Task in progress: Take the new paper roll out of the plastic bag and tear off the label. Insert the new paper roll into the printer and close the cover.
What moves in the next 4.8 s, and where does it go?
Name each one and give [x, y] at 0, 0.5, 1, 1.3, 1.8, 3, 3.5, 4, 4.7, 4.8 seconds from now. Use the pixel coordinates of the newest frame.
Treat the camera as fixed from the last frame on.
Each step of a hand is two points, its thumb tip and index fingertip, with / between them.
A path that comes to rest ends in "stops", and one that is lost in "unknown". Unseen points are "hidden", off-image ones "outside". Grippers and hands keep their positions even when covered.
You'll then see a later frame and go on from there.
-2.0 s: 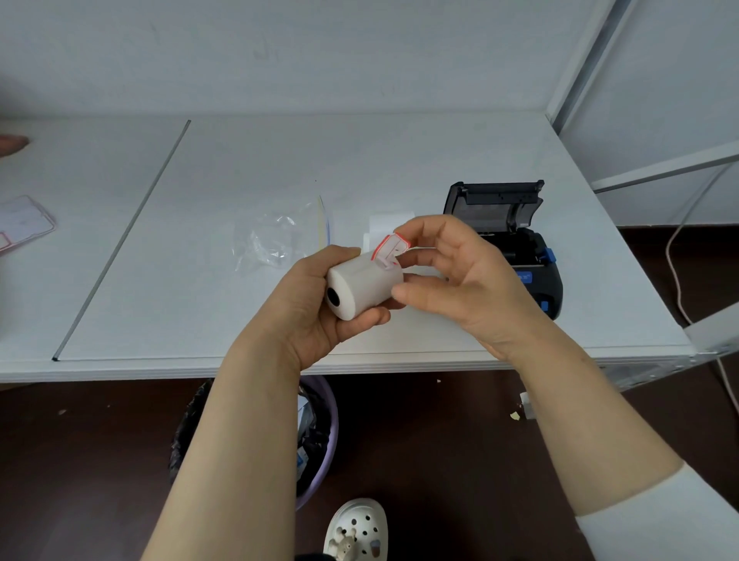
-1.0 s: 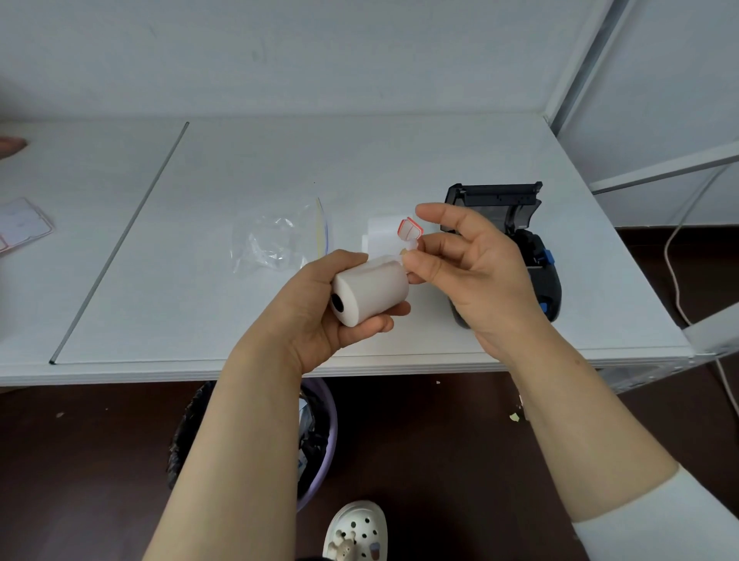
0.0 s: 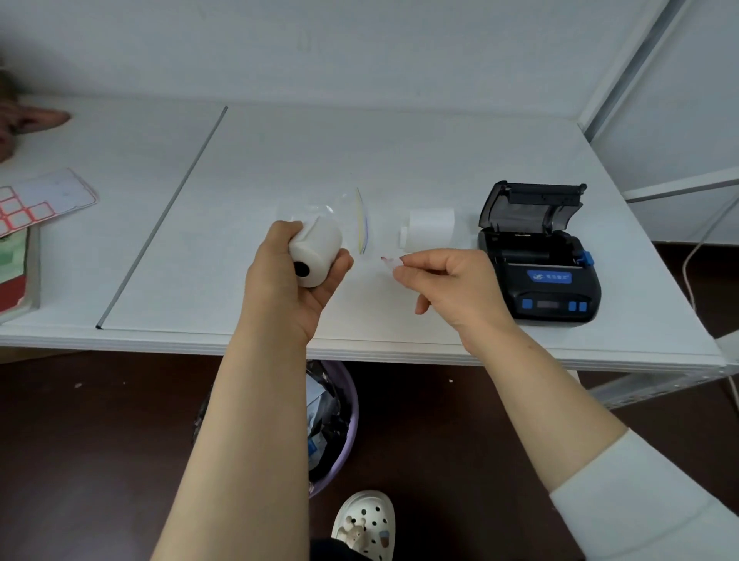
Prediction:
white paper roll with black core: [314, 250] [282, 232] [286, 250] [326, 239] [461, 278] [567, 248] [561, 247] [537, 262] stops
small red-bordered label: [390, 263] [359, 254] [335, 247] stops
left hand: [306, 223]/[317, 232] [269, 213]/[289, 215] [274, 229]/[290, 232] [320, 216]/[333, 219] [480, 274]/[486, 256] [510, 245]/[506, 228] [561, 203]/[548, 228] [530, 232]/[514, 230] [519, 243]/[517, 258] [521, 248]/[515, 267]
right hand: [393, 266]/[392, 264] [335, 233]/[330, 243] [355, 250]/[349, 259] [368, 236]/[358, 228] [495, 249]/[470, 254] [602, 232]/[578, 244] [571, 226]/[564, 236] [563, 248]/[550, 258] [567, 250]/[562, 255] [569, 253]/[564, 258]

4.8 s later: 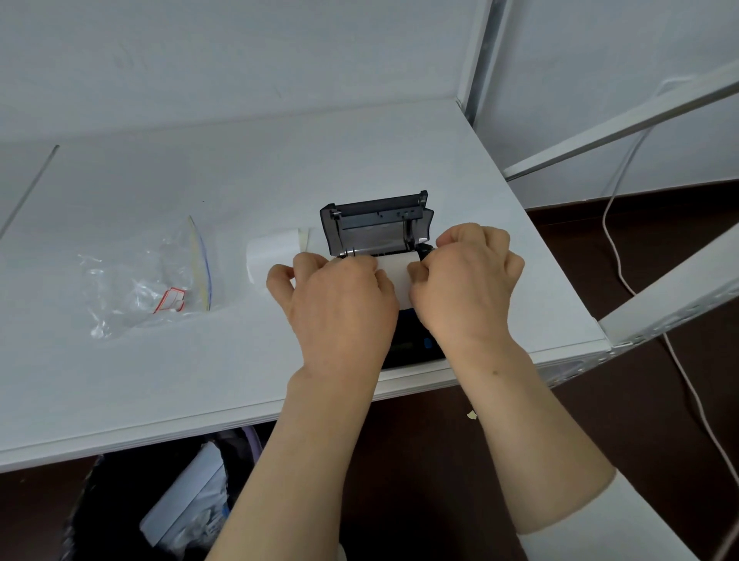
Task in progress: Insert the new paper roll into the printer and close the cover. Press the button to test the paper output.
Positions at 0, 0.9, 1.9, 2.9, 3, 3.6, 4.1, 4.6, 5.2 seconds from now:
black portable printer: [387, 290] [387, 290] [393, 294] [396, 305] [396, 304] [396, 305] [397, 290] stops
left hand: [360, 269]/[369, 288] [358, 284]/[372, 267] [401, 312]/[380, 276] [349, 266]/[362, 279] [348, 269]/[360, 266] [347, 280]/[354, 262] [336, 296]/[365, 298] [339, 300]/[356, 290] [376, 321]/[379, 283]
right hand: [423, 260]/[424, 265] [409, 261]/[397, 259] [426, 234]/[414, 211] [438, 257]/[443, 233] [437, 256]/[440, 236] [438, 263]/[441, 241] [453, 270]/[419, 278] [446, 322]/[419, 265] [454, 260]/[417, 253]

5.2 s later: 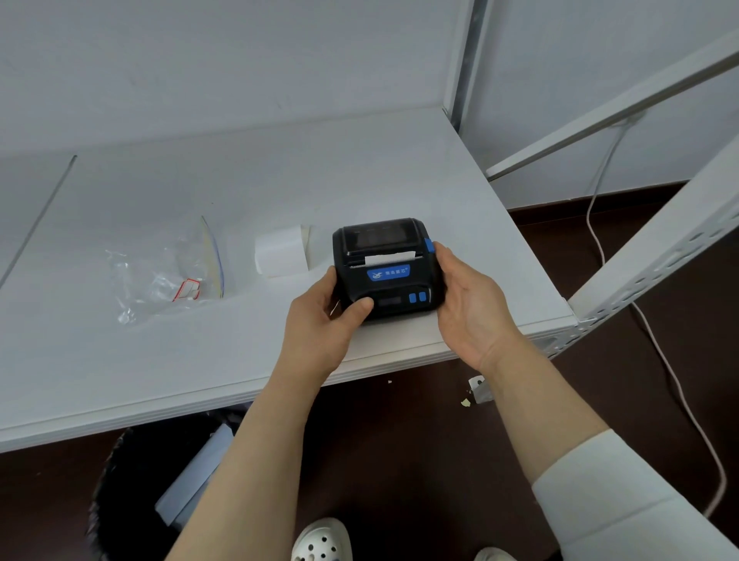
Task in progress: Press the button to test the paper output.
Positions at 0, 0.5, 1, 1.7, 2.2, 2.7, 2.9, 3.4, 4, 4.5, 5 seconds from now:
left hand: [371, 301]/[372, 267] [368, 301]/[365, 267] [367, 300]/[364, 266] [367, 301]/[363, 266] [367, 302]/[363, 268] [367, 300]/[361, 265] [367, 301]/[360, 264] [367, 301]/[362, 266] [366, 301]/[361, 265] [381, 320]/[338, 253] [344, 273]/[344, 233]
right hand: [436, 247]/[405, 242] [438, 247]/[407, 241] [441, 244]/[409, 244] [443, 243]/[409, 245] [445, 243]/[410, 244] [449, 243]/[414, 238] [449, 244]/[414, 238] [450, 242]/[417, 238] [448, 243]/[415, 242] [443, 241]/[409, 245] [427, 227]/[418, 215]

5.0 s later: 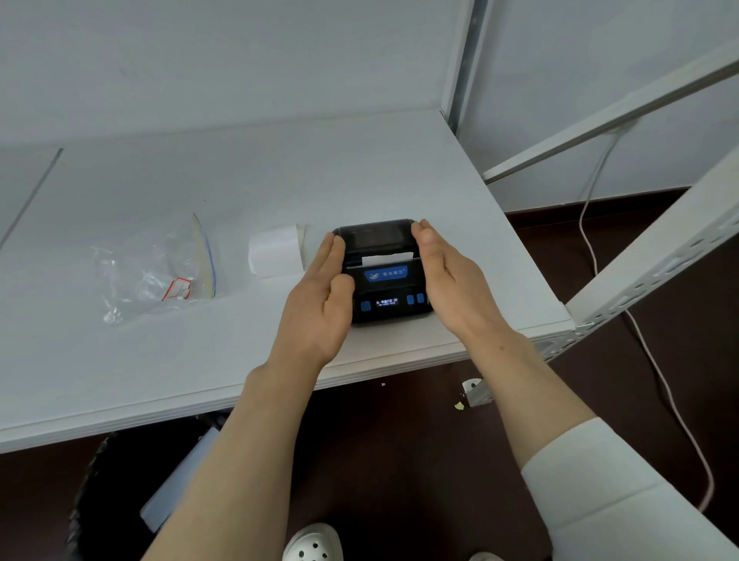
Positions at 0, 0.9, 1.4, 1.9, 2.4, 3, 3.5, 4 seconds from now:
left hand: [342, 273]/[342, 232] [342, 234]/[342, 211] [339, 287]/[361, 288] [335, 290]/[362, 289] [333, 287]/[349, 288] [324, 284]/[352, 285] stops
right hand: [428, 228]/[417, 216] [412, 201]/[394, 206] [457, 258]/[419, 276] [424, 296]/[404, 269] [417, 292]/[415, 256] [420, 290]/[410, 252] stops

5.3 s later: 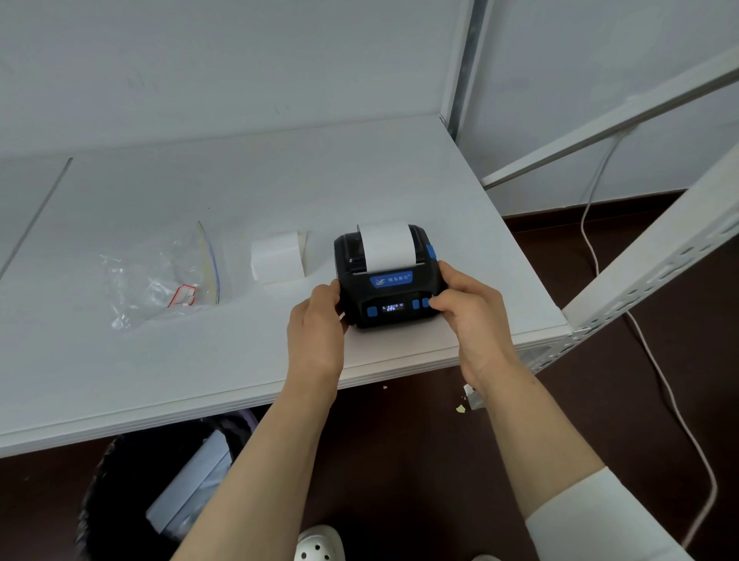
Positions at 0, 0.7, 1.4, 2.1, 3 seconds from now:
left hand: [327, 290]/[360, 291] [326, 290]/[358, 290] [325, 291]/[361, 290] [358, 204]/[357, 195] [354, 176]/[361, 156]
right hand: [430, 301]/[416, 268] [431, 303]/[418, 264] [431, 304]/[417, 263] [373, 208]/[385, 198] [386, 182]/[382, 171]

